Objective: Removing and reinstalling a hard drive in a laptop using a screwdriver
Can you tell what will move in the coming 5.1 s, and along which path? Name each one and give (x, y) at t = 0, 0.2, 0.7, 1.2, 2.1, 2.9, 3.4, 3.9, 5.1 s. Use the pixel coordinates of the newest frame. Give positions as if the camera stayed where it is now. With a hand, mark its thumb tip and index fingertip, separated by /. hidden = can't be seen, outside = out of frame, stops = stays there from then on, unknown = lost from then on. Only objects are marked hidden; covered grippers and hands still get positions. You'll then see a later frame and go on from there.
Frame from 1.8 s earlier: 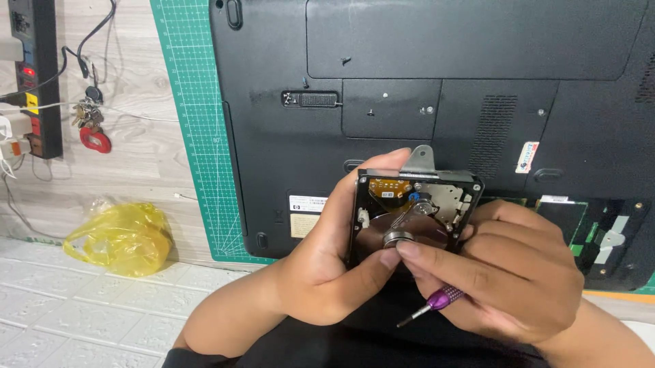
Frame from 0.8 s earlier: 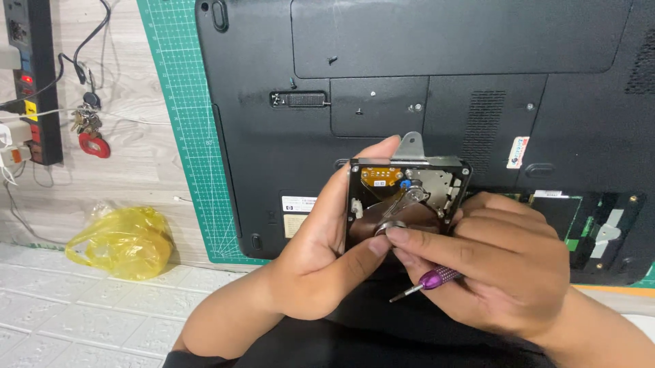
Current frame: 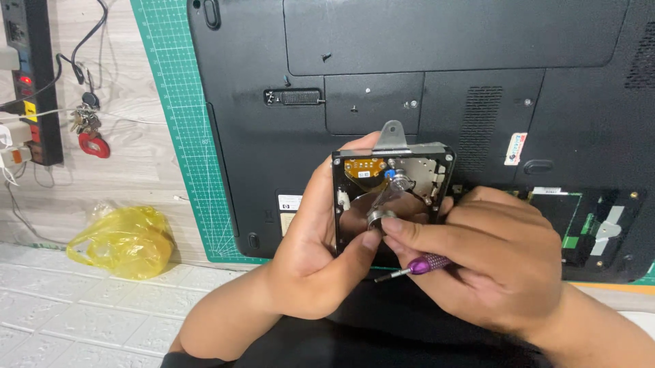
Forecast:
open hard drive: (387, 208) (387, 214) (422, 312) outside outside outside outside outside outside
purple precision screwdriver: (430, 264) (429, 271) outside hidden hidden hidden hidden hidden hidden
left hand: (371, 239)/(373, 139) (367, 247)/(374, 144) outside/(425, 183) outside/(508, 237) outside outside outside outside outside
right hand: (400, 243)/(393, 224) (398, 246)/(389, 227) (474, 316)/(420, 340) outside outside outside outside outside outside

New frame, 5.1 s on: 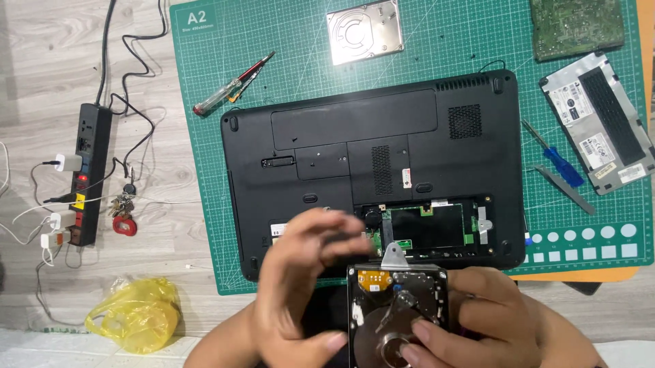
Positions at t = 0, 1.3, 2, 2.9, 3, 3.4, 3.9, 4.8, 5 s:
open hard drive: (397, 329) (377, 310) (378, 300) (399, 343) (399, 346) (389, 348) (384, 321) (377, 284) (376, 283)
left hand: (343, 331)/(336, 272) (358, 333)/(380, 251) (365, 323)/(371, 258) (371, 338)/(382, 315) (369, 343)/(380, 319) (371, 345)/(380, 328) (364, 357)/(373, 362) (362, 312)/(349, 216) (360, 309)/(349, 213)
right hand: (404, 347)/(415, 340) (396, 308)/(384, 325) (397, 329)/(383, 258) (404, 349)/(394, 324) (409, 343)/(393, 325) (409, 349)/(383, 332) (388, 360)/(384, 354) (397, 300)/(375, 254) (397, 299)/(374, 253)

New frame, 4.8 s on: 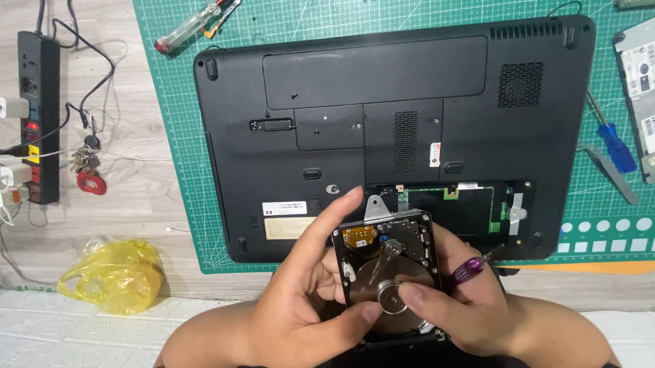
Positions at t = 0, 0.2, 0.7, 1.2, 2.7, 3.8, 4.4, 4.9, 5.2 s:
open hard drive: (389, 279) (388, 277) (384, 277) (385, 277) (379, 267) (394, 290) (383, 291) (408, 311) (447, 323)
purple precision screwdriver: (468, 270) (462, 266) (453, 268) (447, 279) (448, 286) (415, 241) (418, 247) (541, 292) outside
left hand: (372, 317)/(356, 195) (369, 312)/(357, 192) (367, 307)/(361, 198) (367, 304)/(368, 204) (366, 289)/(367, 212) (388, 300)/(396, 296) (389, 300)/(393, 307) (384, 339)/(393, 325) (439, 352)/(442, 346)
right hand: (411, 294)/(384, 237) (410, 292)/(383, 235) (404, 297)/(381, 241) (406, 302)/(377, 246) (396, 293)/(380, 242) (408, 291)/(369, 247) (404, 300)/(366, 248) (457, 304)/(458, 265) (485, 353)/(466, 345)

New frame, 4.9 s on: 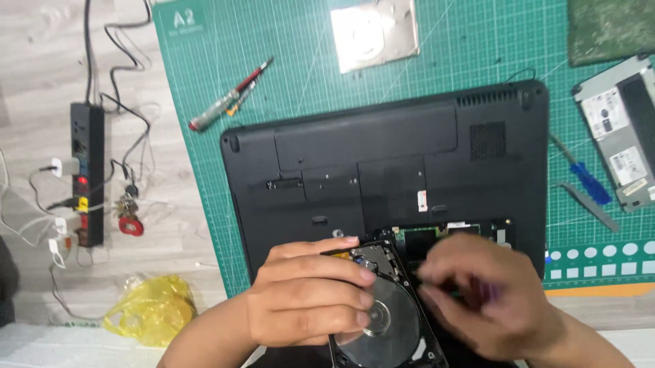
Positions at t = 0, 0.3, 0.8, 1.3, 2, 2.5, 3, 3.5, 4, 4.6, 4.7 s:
open hard drive: (375, 309) (422, 330) (481, 316) (420, 192) (398, 156) (391, 156) (392, 163) (389, 160) (387, 165) (386, 171) (385, 174)
purple precision screwdriver: (491, 292) outside outside (482, 286) (464, 271) (523, 292) (562, 307) (479, 240) (466, 272) (441, 277) (456, 276)
left hand: (357, 329)/(364, 319) (389, 335)/(392, 331) (427, 319)/(431, 316) (396, 240)/(404, 227) (383, 221)/(393, 207) (398, 210)/(399, 189) (403, 211)/(397, 189) (400, 203)/(395, 197) (397, 206)/(394, 196) (402, 210)/(395, 198) (401, 213)/(396, 198)
right hand: (430, 304)/(426, 272) (433, 338)/(416, 331) (465, 328)/(455, 318) (446, 233)/(466, 244) (459, 240)/(439, 224) (587, 296)/(615, 286) (556, 303)/(565, 329) (463, 265)/(440, 227) (460, 293)/(445, 263) (446, 294)/(432, 269) (460, 310)/(445, 267)

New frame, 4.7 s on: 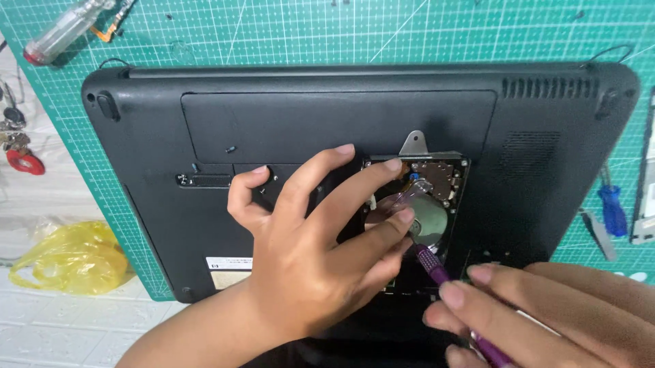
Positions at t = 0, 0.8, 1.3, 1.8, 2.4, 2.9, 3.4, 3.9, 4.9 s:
open hard drive: (411, 215) (420, 213) (423, 213) (426, 207) (428, 219) (425, 228) (445, 221) stops
purple precision screwdriver: (461, 312) (468, 255) (444, 250) (447, 237) (531, 260) (645, 309) outside outside outside
left hand: (408, 234)/(405, 213) (400, 239)/(399, 229) (395, 241)/(389, 230) (398, 242)/(391, 228) (407, 250)/(403, 233) (414, 284)/(423, 248) (226, 271)/(208, 231) (190, 259)/(177, 241) (257, 295)/(247, 293)
right hand: (458, 349)/(451, 305) (496, 264)/(543, 324) (494, 280)/(481, 257) (491, 259)/(488, 246) (547, 278)/(556, 293) (638, 319)/(606, 289) outside outside/(637, 282) (638, 234)/(647, 210)

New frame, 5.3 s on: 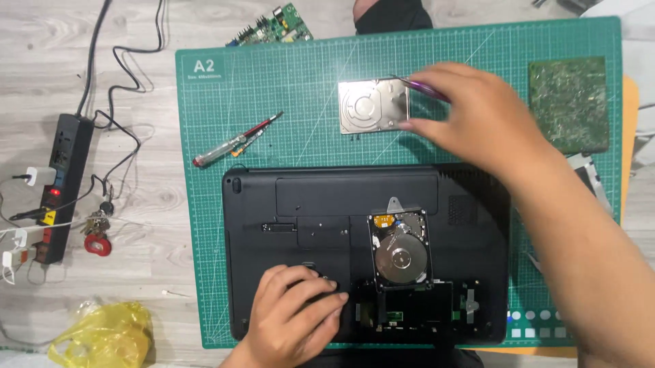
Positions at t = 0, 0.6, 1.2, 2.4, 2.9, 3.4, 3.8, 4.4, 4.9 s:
purple precision screwdriver: (428, 91) (429, 56) hidden outside outside outside (447, 359) outside (453, 350)
silver metal hard drive cover: (374, 105) (397, 87) (464, 266) (386, 334) (389, 330) (387, 302) (391, 288) (397, 330) (412, 291)
left hand: (337, 306)/(344, 297) (321, 311)/(328, 302) (359, 355)/(375, 293) (384, 332)/(380, 333) (391, 338)/(391, 339) (374, 309)/(386, 312) (386, 305)/(400, 303) (381, 342)/(400, 313) (388, 320)/(385, 309)
right hand: (406, 133)/(414, 81) (415, 79)/(420, 76) (488, 310)/(497, 305) outside/(427, 318) outside/(435, 310) (419, 361)/(441, 301) (386, 344)/(442, 284) (432, 337)/(422, 298) (405, 359)/(431, 275)

